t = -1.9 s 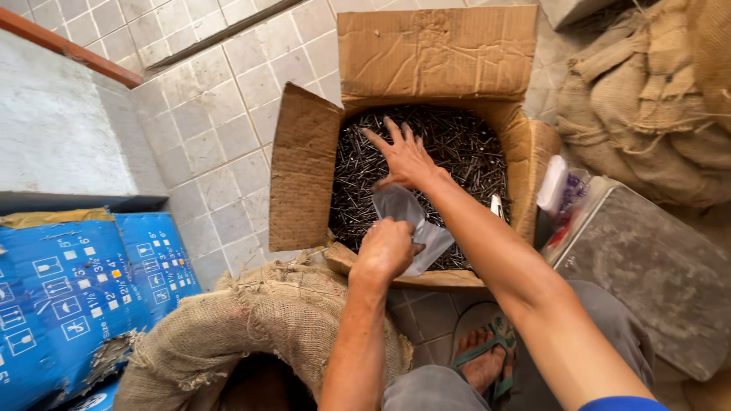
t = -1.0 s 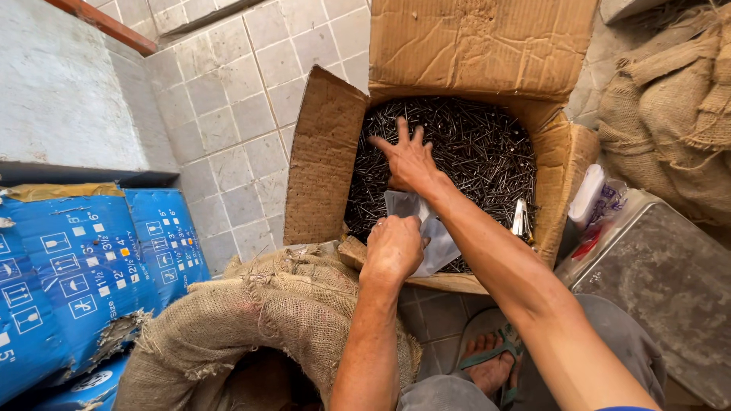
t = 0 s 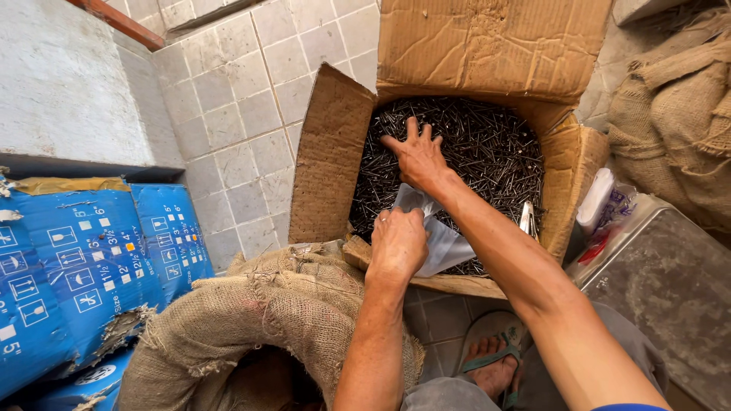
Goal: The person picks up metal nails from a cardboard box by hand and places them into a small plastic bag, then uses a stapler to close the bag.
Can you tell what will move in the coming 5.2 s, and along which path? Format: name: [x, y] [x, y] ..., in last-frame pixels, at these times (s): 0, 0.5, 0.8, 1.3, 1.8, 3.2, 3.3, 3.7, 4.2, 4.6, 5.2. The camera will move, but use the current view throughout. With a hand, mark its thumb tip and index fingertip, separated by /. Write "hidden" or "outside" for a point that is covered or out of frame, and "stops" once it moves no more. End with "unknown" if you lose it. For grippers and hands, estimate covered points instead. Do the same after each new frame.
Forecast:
small clear plastic bag: [429, 232] [431, 228] [434, 227] [429, 204] [448, 193] [466, 188] [471, 193] [480, 211] [439, 205] stops
handful of metal nails: hidden [413, 138] [447, 133] [462, 184] [464, 195] hidden hidden hidden hidden hidden hidden
left hand: [426, 234]/[418, 226] [422, 231]/[416, 222] [426, 229]/[420, 219] [469, 235]/[463, 231] [473, 237]/[464, 225] [466, 212]/[450, 218] [466, 212]/[452, 216] [488, 232]/[469, 240] [419, 194]/[407, 207] [409, 192]/[400, 207] [420, 198]/[410, 210]
right hand: [412, 167]/[387, 142] [416, 168]/[399, 140] [443, 153]/[443, 127] [470, 204]/[459, 179] [461, 226]/[456, 182] [504, 178]/[489, 188] [508, 179]/[499, 190] [511, 156]/[492, 162] [426, 185]/[412, 153] [424, 186]/[421, 159] [434, 190]/[434, 167]

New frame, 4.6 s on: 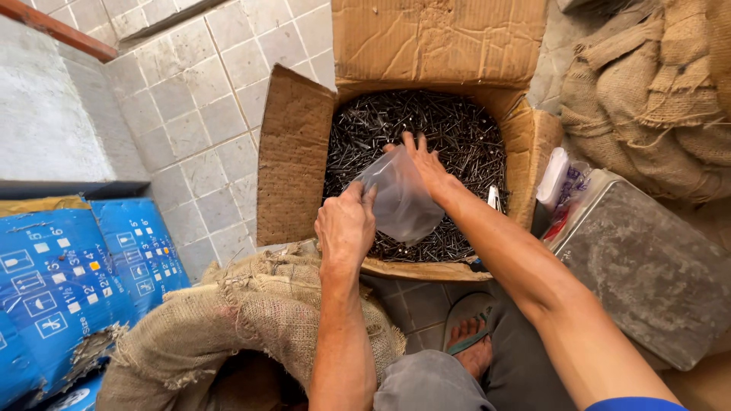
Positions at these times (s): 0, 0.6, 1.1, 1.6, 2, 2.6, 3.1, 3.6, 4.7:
small clear plastic bag: [400, 194] [402, 196] [401, 195] [408, 193] [407, 194] [415, 204] [420, 211] [416, 195] [398, 185]
handful of metal nails: hidden hidden hidden hidden [426, 115] [404, 172] hidden hidden hidden
left hand: [373, 185]/[367, 201] [384, 191]/[376, 204] [397, 198]/[392, 205] [404, 201]/[396, 205] [409, 202]/[403, 206] [410, 216]/[406, 208] [415, 215]/[419, 218] [416, 209]/[405, 210] [394, 194]/[387, 204]
right hand: [391, 179]/[387, 153] [402, 182]/[400, 160] [396, 179]/[397, 161] [406, 167]/[411, 160] [427, 138]/[425, 108] [415, 177]/[400, 168] [422, 198]/[402, 204] [436, 180]/[444, 185] [446, 178]/[431, 141]

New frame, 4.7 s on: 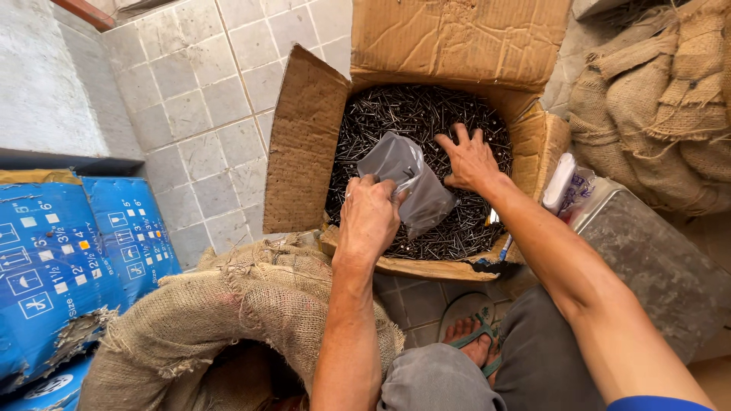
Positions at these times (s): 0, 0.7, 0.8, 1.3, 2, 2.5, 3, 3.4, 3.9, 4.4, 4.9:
small clear plastic bag: [408, 183] [411, 181] [412, 182] [416, 178] [415, 178] [415, 179] [414, 180] [417, 192] [430, 202] [425, 188] [418, 175]
handful of metal nails: hidden hidden hidden hidden hidden [443, 159] [444, 117] [416, 153] [416, 181] hidden hidden
left hand: [404, 191]/[395, 201] [411, 190]/[398, 202] [411, 191]/[398, 202] [414, 187]/[400, 199] [408, 183]/[398, 190] [407, 182]/[397, 188] [413, 182]/[406, 189] [408, 182]/[413, 191] [416, 206]/[428, 214] [418, 196]/[421, 204] [416, 177]/[409, 184]
right hand: [450, 178]/[438, 140] [444, 175]/[437, 153] [445, 174]/[438, 151] [441, 178]/[433, 150] [436, 173]/[435, 154] [439, 173]/[437, 160] [449, 140]/[453, 122] [412, 159]/[409, 147] [420, 188]/[414, 196] [433, 155]/[422, 155] [462, 197]/[442, 157]

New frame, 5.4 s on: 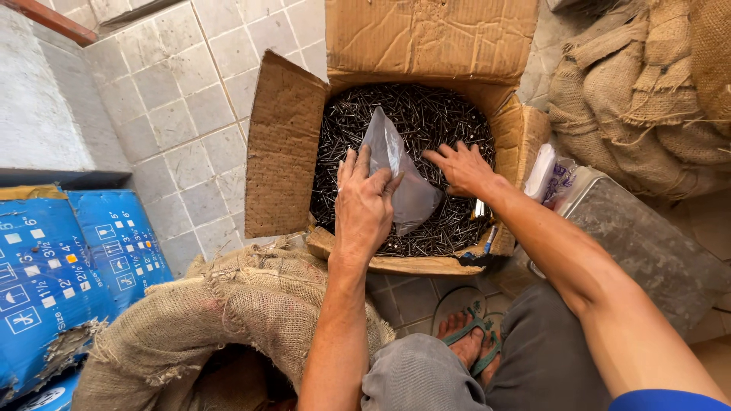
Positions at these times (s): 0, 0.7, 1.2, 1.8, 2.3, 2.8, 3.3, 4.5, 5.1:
small clear plastic bag: [399, 175] [398, 175] [396, 176] [399, 179] [406, 195] [413, 196] [414, 188] [725, 335] [664, 279]
handful of metal nails: hidden hidden [437, 175] [440, 126] [400, 165] [399, 166] hidden hidden hidden
left hand: [403, 175]/[393, 181] [403, 176]/[394, 182] [406, 178]/[397, 185] [412, 181]/[405, 186] [407, 187]/[413, 193] [406, 195]/[419, 200] [408, 182]/[411, 185] outside [597, 257]/[585, 255]
right hand: [452, 187]/[425, 157] [449, 181]/[430, 168] [447, 186]/[430, 168] [442, 141]/[442, 114] [401, 157]/[388, 155] [397, 155]/[392, 160] [433, 135]/[415, 126] [622, 299]/[617, 285] [682, 278]/[689, 282]

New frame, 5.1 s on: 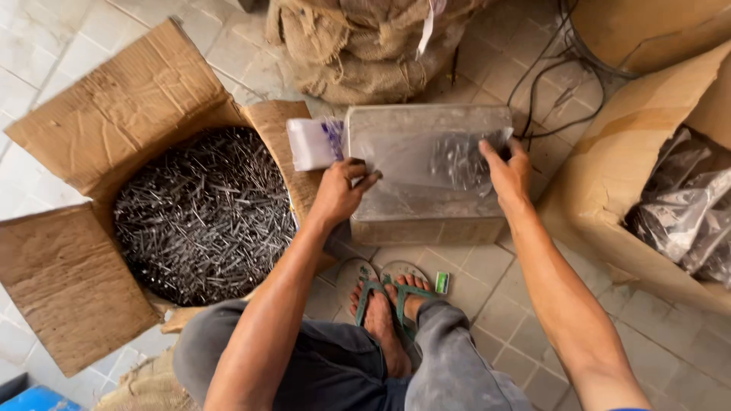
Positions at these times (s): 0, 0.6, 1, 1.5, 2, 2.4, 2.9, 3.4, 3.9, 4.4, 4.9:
small clear plastic bag: [434, 160] [439, 161] [437, 158] [369, 131] [115, 231] [144, 259] [126, 269] [120, 268] [117, 266] [119, 277] [114, 268]
handful of metal nails: hidden hidden hidden hidden hidden hidden hidden [279, 228] [190, 198] [174, 219] [162, 203]
left hand: [380, 178]/[373, 183] [384, 158]/[360, 151] [398, 171]/[386, 157] [382, 163]/[407, 150] [163, 261]/[184, 243] [191, 263]/[193, 260] [184, 263]/[175, 252] [183, 258]/[184, 249] [188, 259]/[199, 244] [172, 267]/[186, 244] [176, 265]/[180, 257]
right hand: [480, 139]/[496, 135] [522, 151]/[525, 152] [489, 153]/[505, 148] [399, 171]/[397, 171] [284, 247]/[260, 220] [303, 236]/[273, 219] [299, 227]/[269, 230] [292, 227]/[278, 229] [206, 207]/[191, 199] [182, 229]/[178, 235] [165, 197]/[153, 191]

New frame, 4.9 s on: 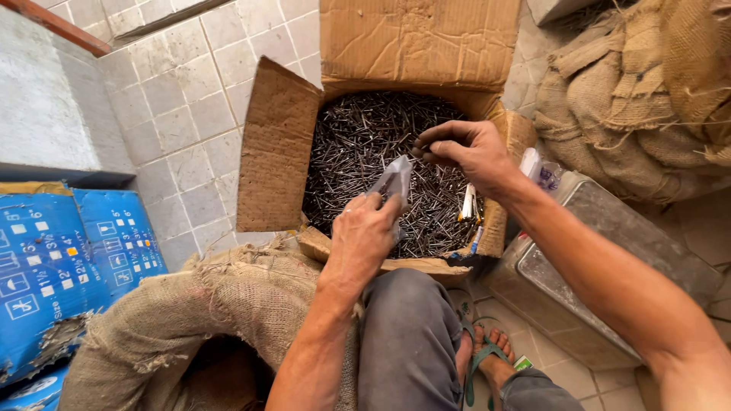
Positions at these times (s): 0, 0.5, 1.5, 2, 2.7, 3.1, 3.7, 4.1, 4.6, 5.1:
small clear plastic bag: [392, 190] [482, 181] [688, 298] [675, 295] [665, 286] outside [469, 178] [427, 223] [431, 197] [429, 193]
left hand: [398, 210]/[400, 204] [472, 211]/[483, 203] [679, 261]/[672, 260] [674, 257]/[633, 226] [644, 261]/[623, 242] outside [465, 222]/[469, 218] [396, 240]/[392, 239] [419, 220]/[405, 219] [422, 215]/[405, 213]
right hand: [428, 148]/[419, 134] [454, 193]/[441, 186] [676, 296]/[674, 299] [685, 351]/[683, 349] [666, 317]/[669, 317] [625, 297]/[623, 290] [424, 223]/[417, 220] [415, 243]/[420, 206] [412, 223]/[405, 219] [430, 207]/[429, 205]

